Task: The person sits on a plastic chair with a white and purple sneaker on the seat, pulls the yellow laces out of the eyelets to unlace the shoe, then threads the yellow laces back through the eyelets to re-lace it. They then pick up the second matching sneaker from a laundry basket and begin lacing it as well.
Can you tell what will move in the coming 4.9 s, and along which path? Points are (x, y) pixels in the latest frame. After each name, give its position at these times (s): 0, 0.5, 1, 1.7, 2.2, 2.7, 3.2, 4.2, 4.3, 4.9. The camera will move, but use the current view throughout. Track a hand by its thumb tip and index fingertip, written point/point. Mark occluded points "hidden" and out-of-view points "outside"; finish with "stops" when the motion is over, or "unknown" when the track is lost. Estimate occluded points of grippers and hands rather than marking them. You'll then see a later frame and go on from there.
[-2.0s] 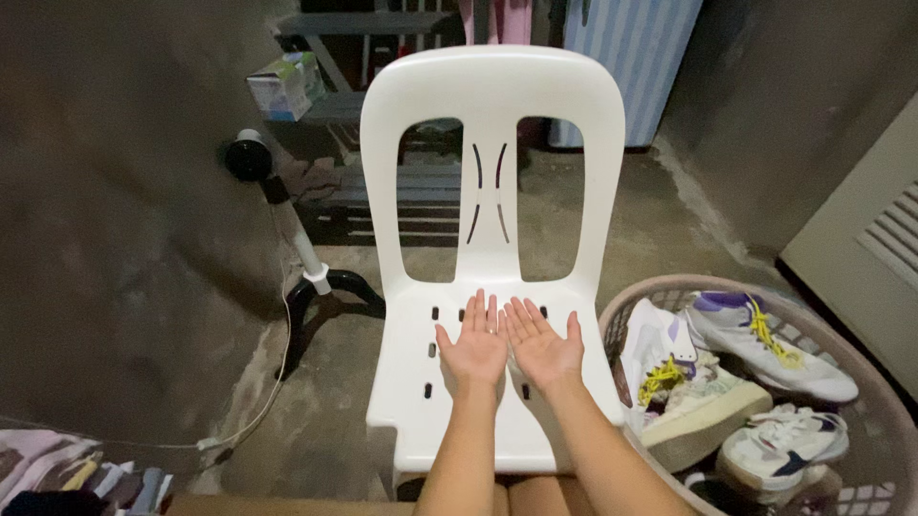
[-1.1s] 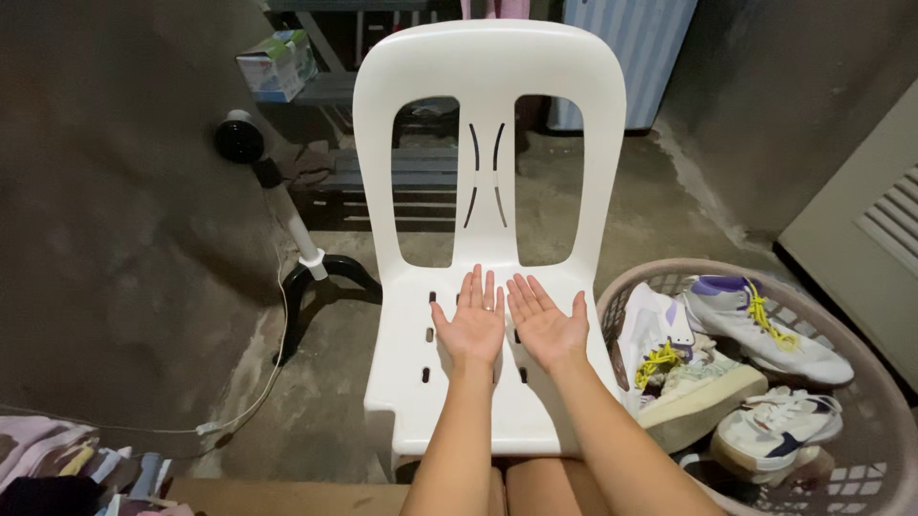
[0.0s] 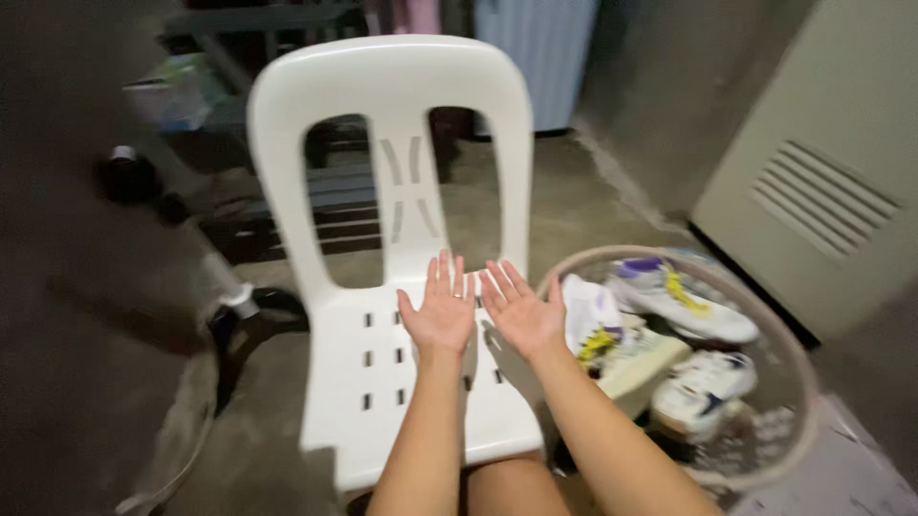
white and purple high-top sneaker: (588, 318) (588, 318) (588, 318) (588, 318) (703, 271) (910, 252) (529, 349) (448, 336) (440, 332) (424, 329)
yellow shoelace: (594, 344) (594, 344) (594, 344) (594, 344) (594, 344) (695, 315) (508, 332) (462, 316) (459, 316) (434, 322)
left hand: (396, 288)/(435, 255) (438, 276)/(474, 249) (492, 264)/(522, 258) (591, 344)/(580, 306) (592, 358)/(563, 313) (642, 353)/(602, 301) (488, 352)/(464, 306) (459, 343)/(438, 311) (464, 336)/(440, 313) (438, 347)/(408, 325)
right hand: (556, 270)/(502, 262) (585, 257)/(537, 251) (630, 266)/(589, 263) (603, 306)/(590, 306) (618, 315)/(622, 319) (663, 286)/(659, 275) (511, 320)/(504, 292) (472, 336)/(469, 324) (467, 338)/(471, 320) (439, 346)/(448, 324)

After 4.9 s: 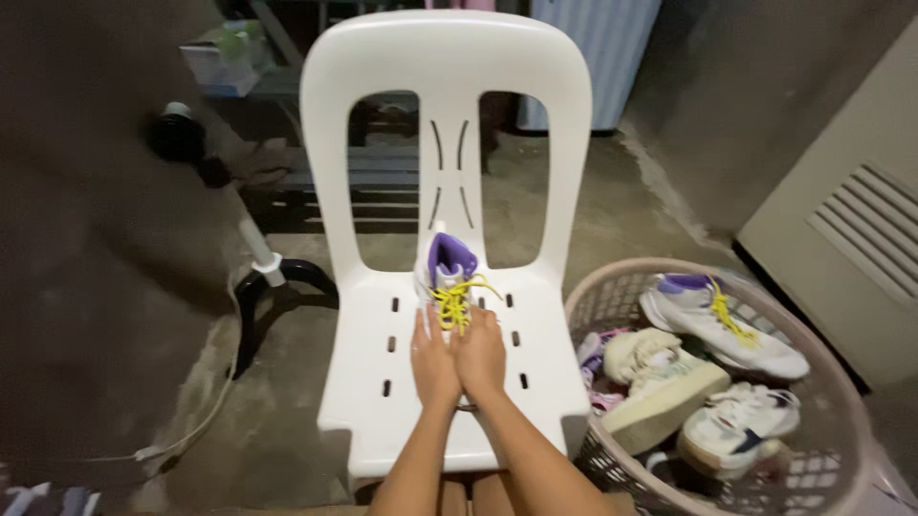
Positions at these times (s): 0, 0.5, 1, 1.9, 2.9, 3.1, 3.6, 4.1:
white and purple high-top sneaker: (452, 298) (456, 312) (455, 317) (458, 319) (456, 316) (451, 306) (455, 310) (458, 315)
yellow shoelace: (453, 302) (453, 302) (460, 310) (478, 312) (457, 315) (456, 311) (464, 317) (473, 315)
left hand: (457, 331)/(429, 305) (456, 334)/(431, 309) (466, 331)/(434, 308) (464, 316)/(461, 295) (434, 315)/(423, 324) (466, 314)/(445, 299) (456, 315)/(443, 288) (456, 314)/(444, 292)
right hand: (458, 330)/(470, 308) (477, 317)/(510, 292) (486, 291)/(486, 297) (552, 279)/(542, 285) (471, 302)/(466, 285) (468, 307)/(462, 286) (476, 304)/(467, 295) (532, 319)/(543, 324)

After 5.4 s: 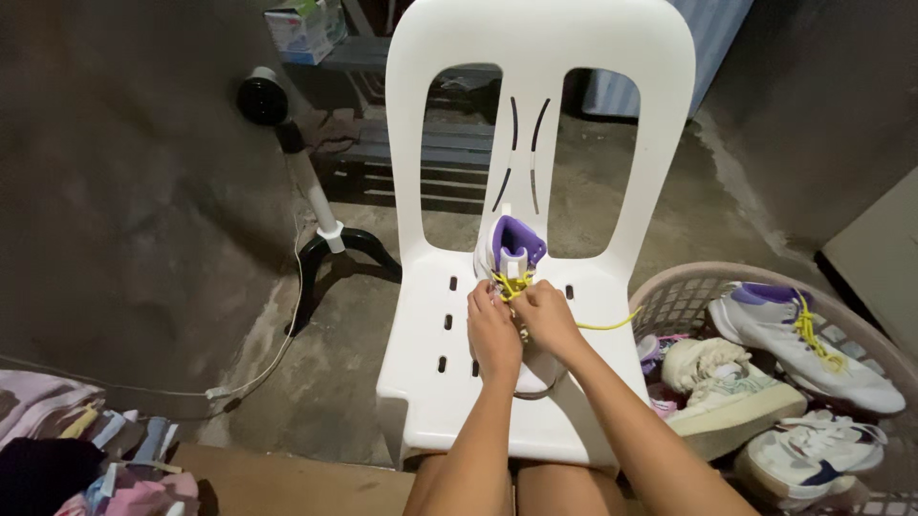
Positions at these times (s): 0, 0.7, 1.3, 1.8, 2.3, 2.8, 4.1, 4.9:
left hand: (496, 297)/(488, 281) (488, 302)/(491, 302) (503, 309)/(486, 295) (516, 308)/(492, 284) (497, 297)/(498, 298) (495, 308)/(498, 312) (498, 287)/(505, 291) (523, 329)/(520, 328)
right hand: (514, 297)/(520, 308) (560, 284)/(562, 294) (505, 290)/(504, 281) (496, 280)/(504, 286) (512, 299)/(518, 314) (512, 303)/(506, 309) (510, 347)/(517, 349) (532, 331)/(531, 304)

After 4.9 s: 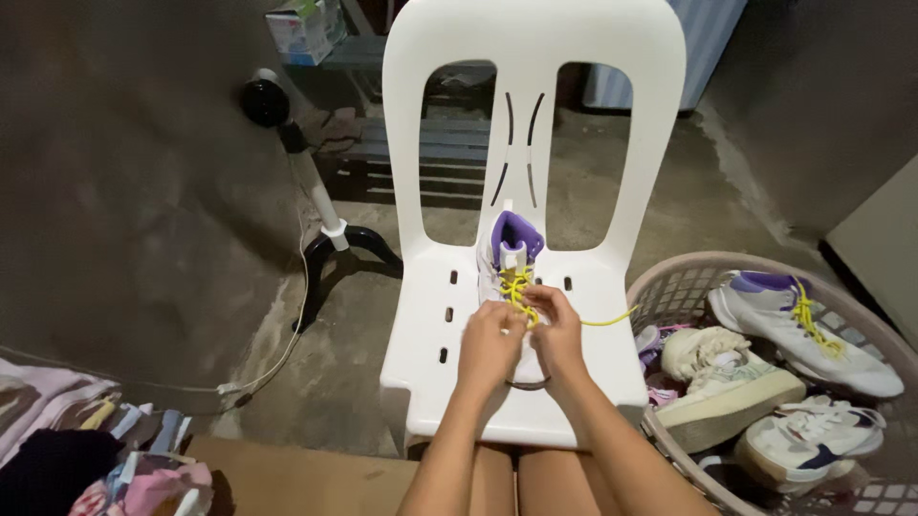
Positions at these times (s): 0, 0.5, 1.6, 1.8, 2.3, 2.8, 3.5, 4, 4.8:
left hand: (521, 318)/(518, 316) (526, 319)/(491, 280) (526, 317)/(481, 281) (536, 322)/(484, 284) (544, 321)/(519, 270) (547, 317)/(532, 279) (547, 318)/(524, 281) stops
right hand: (530, 320)/(530, 293) (517, 278)/(521, 274) (528, 323)/(543, 336) (541, 291)/(551, 283) (553, 289)/(558, 293) (571, 293)/(575, 296) (542, 274)/(543, 274) stops

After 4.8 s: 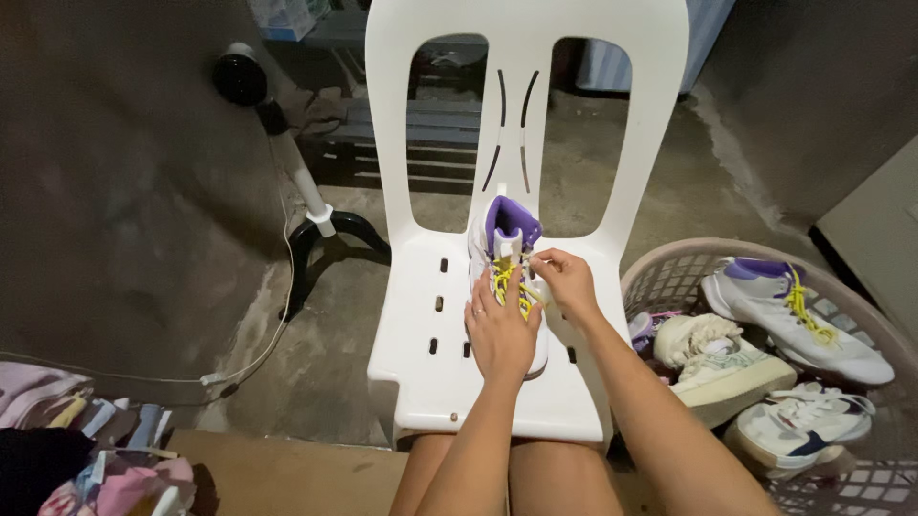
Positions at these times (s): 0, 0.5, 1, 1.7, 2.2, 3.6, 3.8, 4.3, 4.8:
yellow shoelace: (511, 284) (509, 284) (509, 284) (537, 295) (534, 305) (530, 302) (530, 301) (528, 298) (511, 284)
left hand: (539, 308)/(515, 268) (539, 308)/(514, 268) (539, 306)/(512, 268) (528, 266)/(521, 250) (521, 263)/(513, 258) (523, 264)/(519, 262) (524, 264)/(519, 264) (520, 261)/(516, 263) (529, 301)/(523, 299)
right hand: (532, 264)/(532, 266) (536, 264)/(535, 261) (533, 263)/(531, 266) (534, 266)/(533, 262) (533, 265)/(533, 264) (532, 267)/(534, 267) (532, 263)/(532, 264) (556, 273)/(558, 263) (523, 289)/(526, 281)

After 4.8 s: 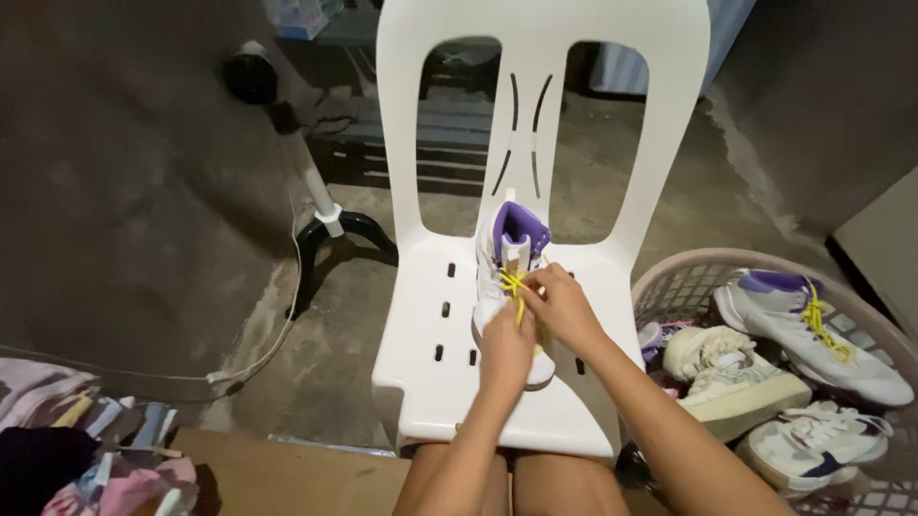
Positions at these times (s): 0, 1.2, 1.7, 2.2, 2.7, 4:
yellow shoelace: (514, 290) (490, 291) (490, 280) (501, 289) (504, 301) (504, 319)
left hand: (531, 308)/(524, 306) (506, 327)/(494, 315) (507, 311)/(484, 274) (510, 312)/(480, 280) (493, 289)/(505, 298) (494, 311)/(493, 318)
right hand: (525, 294)/(528, 286) (500, 288)/(506, 279) (496, 287)/(511, 302) (508, 322)/(512, 323) (510, 298)/(511, 307) (512, 309)/(509, 296)

